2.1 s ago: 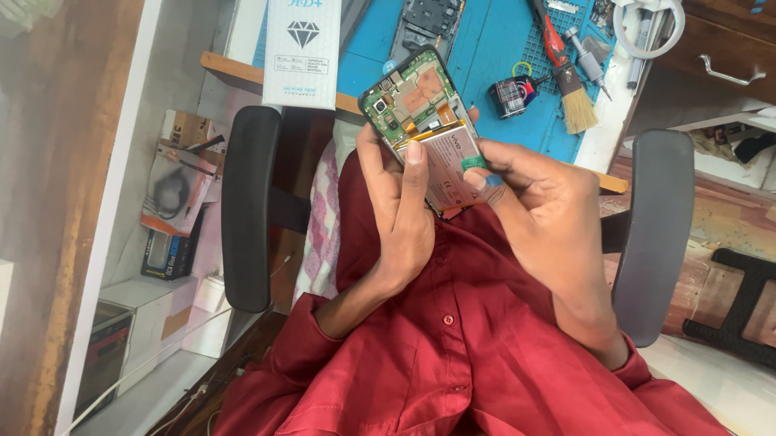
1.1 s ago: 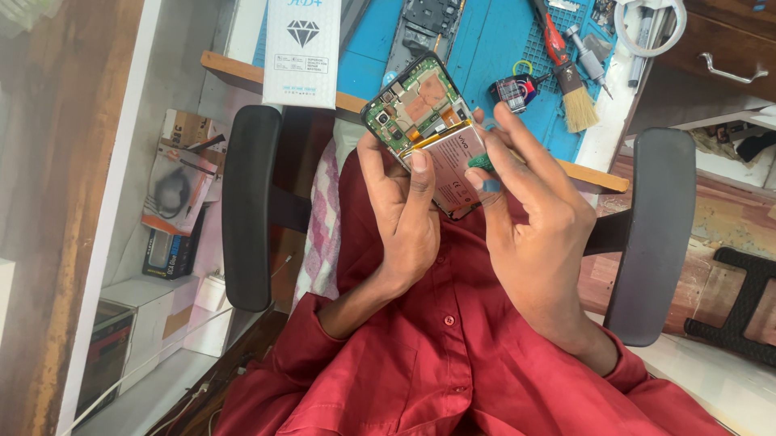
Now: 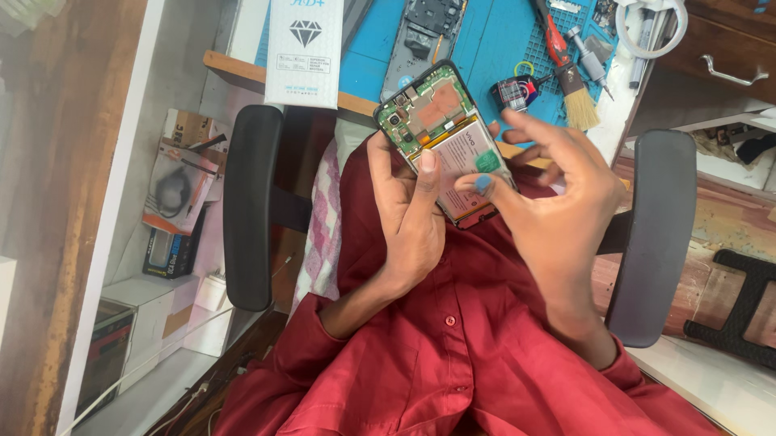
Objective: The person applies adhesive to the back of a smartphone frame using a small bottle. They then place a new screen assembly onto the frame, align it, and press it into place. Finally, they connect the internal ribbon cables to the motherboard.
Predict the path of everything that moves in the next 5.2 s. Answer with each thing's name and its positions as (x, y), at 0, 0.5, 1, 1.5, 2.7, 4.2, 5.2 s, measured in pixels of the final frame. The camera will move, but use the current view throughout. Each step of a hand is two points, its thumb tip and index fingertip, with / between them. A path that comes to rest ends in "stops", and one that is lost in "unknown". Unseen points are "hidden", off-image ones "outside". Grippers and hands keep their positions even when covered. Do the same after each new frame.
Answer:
smartphone with exposed battery and circuit board: (445, 143) (443, 139) (443, 136) (430, 135) (470, 147) (482, 146) (454, 152)
left hand: (426, 155)/(410, 122) (450, 150)/(409, 107) (436, 142)/(402, 98) (426, 141)/(390, 102) (466, 165)/(454, 136) (477, 174)/(467, 146) (455, 175)/(432, 82)
right hand: (479, 170)/(514, 116) (510, 155)/(517, 149) (508, 152)/(518, 148) (491, 161)/(475, 151) (497, 143)/(492, 102) (500, 145)/(498, 130) (472, 191)/(474, 144)

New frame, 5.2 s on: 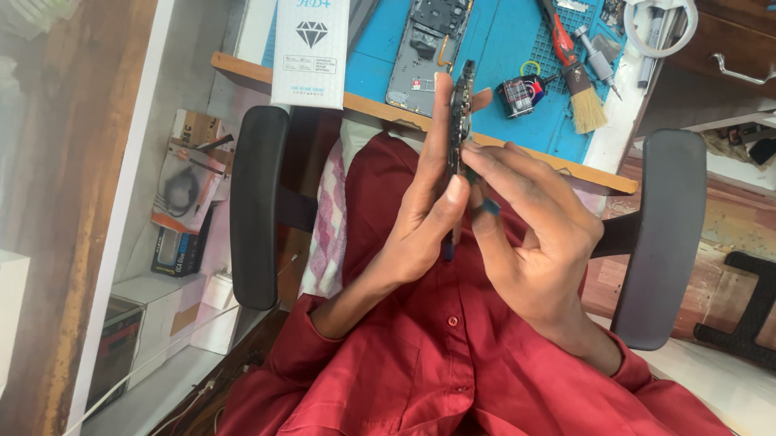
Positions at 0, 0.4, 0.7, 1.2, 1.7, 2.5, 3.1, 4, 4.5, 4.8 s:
left hand: (460, 180)/(437, 88) (445, 180)/(456, 92) (452, 176)/(464, 106) (459, 170)/(453, 101) (460, 162)/(430, 81) (471, 169)/(426, 80) (469, 167)/(430, 77) (470, 167)/(430, 81) (469, 169)/(427, 80) (468, 168)/(423, 80)

